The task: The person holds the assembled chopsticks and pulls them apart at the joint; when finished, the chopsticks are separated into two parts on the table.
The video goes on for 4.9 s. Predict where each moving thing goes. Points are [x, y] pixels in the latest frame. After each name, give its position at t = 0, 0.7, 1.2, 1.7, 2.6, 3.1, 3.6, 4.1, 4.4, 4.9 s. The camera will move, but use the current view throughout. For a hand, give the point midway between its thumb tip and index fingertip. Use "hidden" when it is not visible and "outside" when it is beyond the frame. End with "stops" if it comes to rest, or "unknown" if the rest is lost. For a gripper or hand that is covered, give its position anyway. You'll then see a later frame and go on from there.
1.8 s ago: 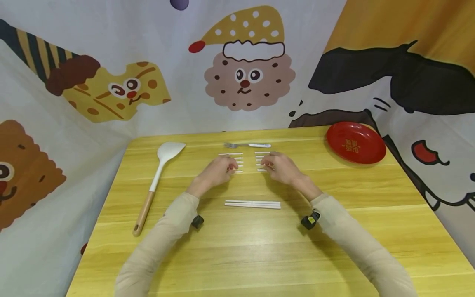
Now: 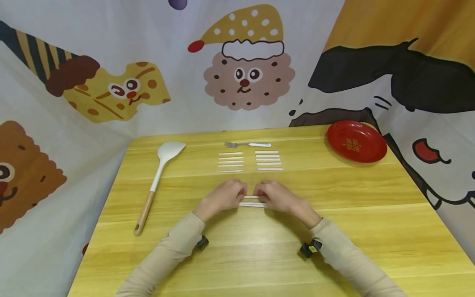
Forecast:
white chopstick tip half: [239, 196] [238, 189] [239, 188] [233, 182] [224, 174] [229, 178] stops
white chopstick handle half: [266, 197] [265, 189] [265, 188] [323, 175] [281, 172] [272, 176] stops
left hand: [245, 198] [248, 190] [248, 188] unknown
right hand: [259, 198] [257, 189] [260, 188] [317, 173] [274, 171] [267, 174] [265, 176] [266, 176] [267, 174] [263, 183]

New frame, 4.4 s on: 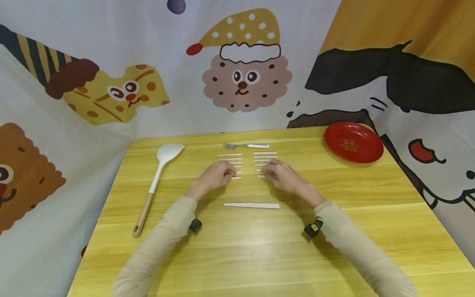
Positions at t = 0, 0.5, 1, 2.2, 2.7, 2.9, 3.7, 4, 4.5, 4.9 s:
white chopstick tip half: [238, 204] [238, 204] [238, 204] [238, 202] [238, 196] [237, 191] [235, 185] [237, 182] [238, 178] [216, 172]
white chopstick handle half: [266, 205] [266, 205] [266, 205] [264, 202] [264, 196] [263, 195] [262, 187] [263, 185] [265, 182] [283, 176]
left hand: [234, 176] [238, 186] [244, 201] [244, 203] [247, 197] [247, 193] [243, 187] [247, 183] [249, 180] unknown
right hand: [265, 175] [261, 183] [258, 199] [256, 203] [256, 197] [255, 195] [253, 188] [257, 185] [259, 181] unknown

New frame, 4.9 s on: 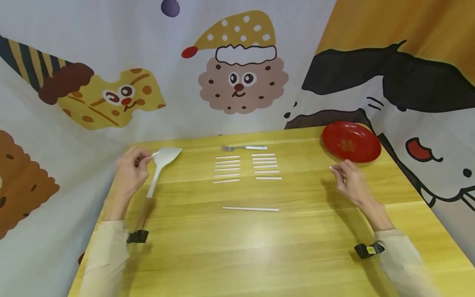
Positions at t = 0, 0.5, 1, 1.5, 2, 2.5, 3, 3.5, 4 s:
white chopstick tip half: [213, 175] [187, 168] [214, 176] [227, 181] [227, 186] stops
white chopstick handle half: [281, 178] [302, 171] [282, 176] [271, 182] stops

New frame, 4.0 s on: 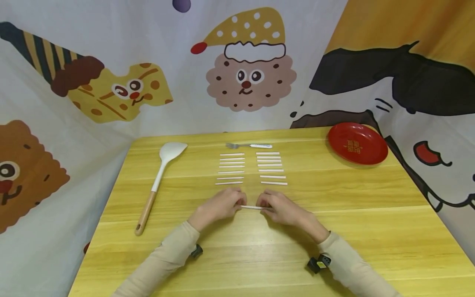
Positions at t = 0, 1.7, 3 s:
white chopstick tip half: [239, 206] hidden [228, 190]
white chopstick handle half: [267, 209] hidden [274, 187]

